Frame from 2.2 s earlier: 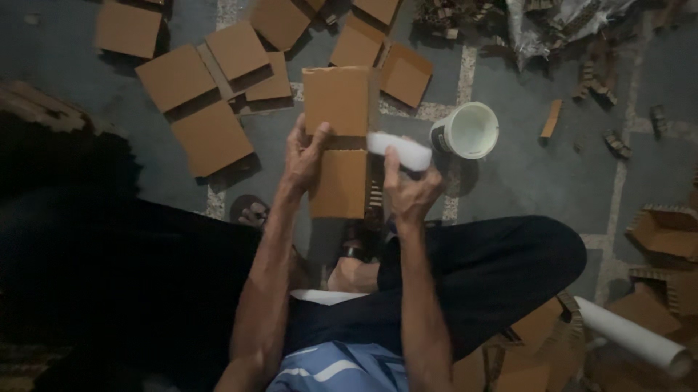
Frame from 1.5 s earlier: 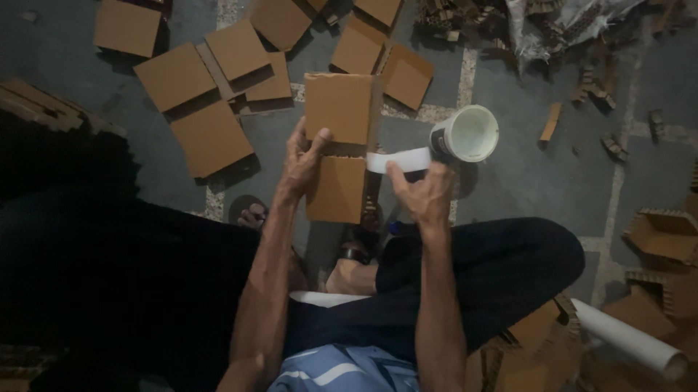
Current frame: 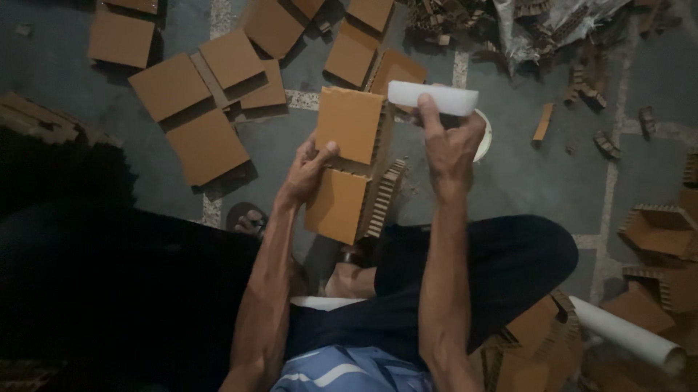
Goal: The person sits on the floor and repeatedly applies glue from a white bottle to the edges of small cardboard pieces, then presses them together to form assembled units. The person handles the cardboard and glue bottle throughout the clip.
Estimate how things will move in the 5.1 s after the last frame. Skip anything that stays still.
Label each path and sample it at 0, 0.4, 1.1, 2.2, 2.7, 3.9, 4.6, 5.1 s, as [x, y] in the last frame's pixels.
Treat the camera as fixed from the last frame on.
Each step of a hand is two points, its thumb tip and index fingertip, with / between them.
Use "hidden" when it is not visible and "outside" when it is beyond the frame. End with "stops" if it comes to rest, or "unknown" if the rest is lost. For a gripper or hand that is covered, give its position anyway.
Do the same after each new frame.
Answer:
white foam glue applicator: [432, 98] [426, 135] [430, 100] [481, 131] [499, 133] [411, 158] [417, 128] [421, 125]
small three-panel honeycomb cardboard piece: [351, 166] [348, 165] [351, 166] [310, 137] [326, 122] [383, 122] [374, 121] [373, 123]
left hand: [335, 146]/[335, 122] [334, 146]/[335, 121] [335, 147]/[338, 124] [269, 125]/[295, 113] [284, 126]/[297, 114] [349, 147]/[355, 142] [347, 152]/[357, 141] [348, 155]/[359, 142]
right hand: [426, 102]/[434, 93] [420, 135]/[424, 134] [420, 104]/[435, 99] [475, 133]/[489, 137] [496, 133]/[506, 137] [406, 164]/[419, 165] [405, 131]/[440, 128] [409, 129]/[433, 129]

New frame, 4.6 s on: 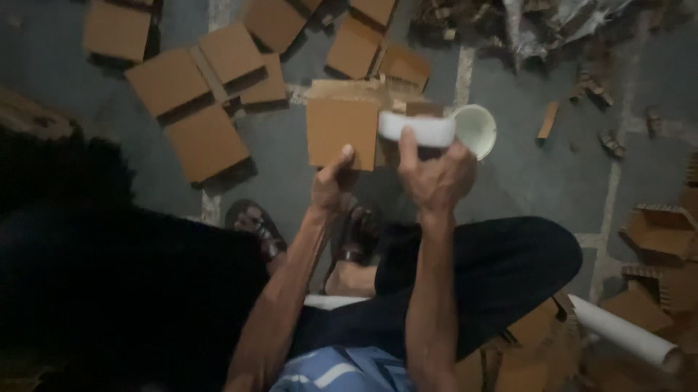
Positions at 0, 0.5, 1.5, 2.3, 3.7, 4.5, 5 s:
white foam glue applicator: [417, 130] [420, 126] [496, 134] [488, 134] [346, 155] [352, 149] [334, 112]
small three-panel honeycomb cardboard piece: [373, 122] [373, 124] [341, 141] [340, 148] [336, 145] [331, 155] [326, 157]
left hand: [346, 153]/[355, 141] [347, 156]/[358, 143] [307, 162]/[301, 167] [315, 184]/[290, 188] [318, 183]/[300, 189] [312, 185]/[296, 181] [310, 185]/[293, 182]
right hand: [405, 133]/[440, 130] [408, 131]/[432, 130] [487, 129]/[498, 131] [488, 132]/[493, 139] [343, 156]/[348, 148] [344, 149]/[355, 144] [328, 113]/[338, 111]

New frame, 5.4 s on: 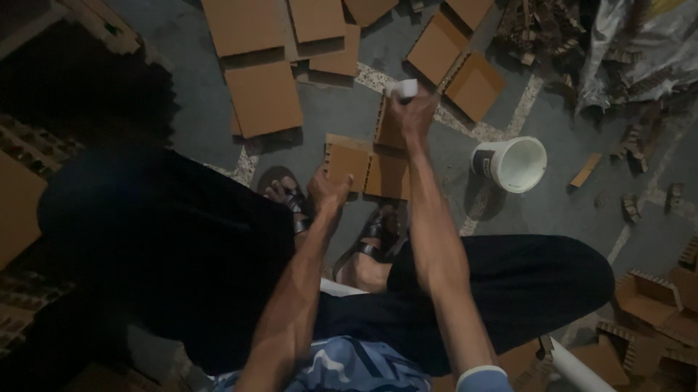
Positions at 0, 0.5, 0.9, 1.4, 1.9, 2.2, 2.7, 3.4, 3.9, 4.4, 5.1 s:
white foam glue applicator: [402, 89] [409, 154] [410, 155] [394, 128] [398, 171] [411, 159] [400, 165] [398, 171] [400, 176] [429, 172] [465, 185]
small three-panel honeycomb cardboard piece: [376, 150] [386, 171] [390, 166] [388, 147] [397, 151] [397, 153] [397, 152] [413, 166] [401, 167] [421, 153] [516, 150]
left hand: [350, 177]/[335, 172] [350, 178]/[332, 169] [357, 136]/[347, 98] [343, 121]/[347, 102] [345, 122]/[347, 98] [360, 131]/[349, 91] [354, 128]/[349, 95] [345, 112]/[350, 85] [341, 120]/[342, 97] [332, 109]/[325, 89] [267, 17]/[261, 6]
right hand: [394, 91]/[405, 91] [402, 155]/[409, 152] [401, 156]/[408, 156] [386, 125]/[397, 123] [389, 169]/[400, 171] [399, 160]/[413, 160] [394, 163]/[401, 158] [387, 173]/[398, 170] [392, 178]/[403, 179] [419, 170]/[431, 179] [457, 179]/[471, 184]

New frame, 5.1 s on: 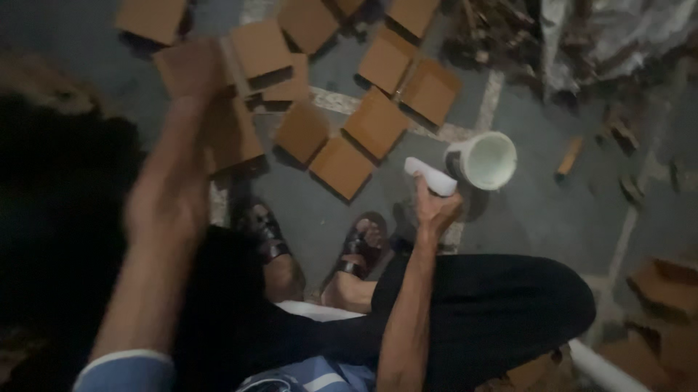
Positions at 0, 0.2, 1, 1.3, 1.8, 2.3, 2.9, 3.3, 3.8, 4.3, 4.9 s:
white foam glue applicator: [430, 176] [490, 174] [515, 157] [475, 164] [407, 170] [384, 192] [405, 148] [396, 235] [394, 248] [408, 176] [528, 155]
large three-panel honeycomb cardboard piece: [227, 87] [215, 94] [235, 99] [245, 88] [279, 118] [301, 126] [315, 144] [313, 135] [312, 137] [325, 147] [308, 148]
left hand: [212, 58]/[203, 49] [178, 62]/[169, 58] [194, 88]/[180, 70] [229, 75]/[214, 45] [255, 147]/[235, 112] [278, 171]/[269, 139] [295, 183]/[296, 160] [291, 177]/[299, 158] [294, 174]/[302, 158] [305, 182]/[311, 164] [304, 187]/[298, 154]
right hand: [419, 173]/[437, 175] [478, 169]/[497, 172] [518, 154]/[513, 163] [486, 158]/[478, 159] [416, 174]/[414, 166] [373, 198]/[385, 189] [391, 160]/[411, 148] [390, 238]/[401, 226] [389, 249]/[392, 240] [395, 180]/[408, 171] [523, 156]/[533, 152]

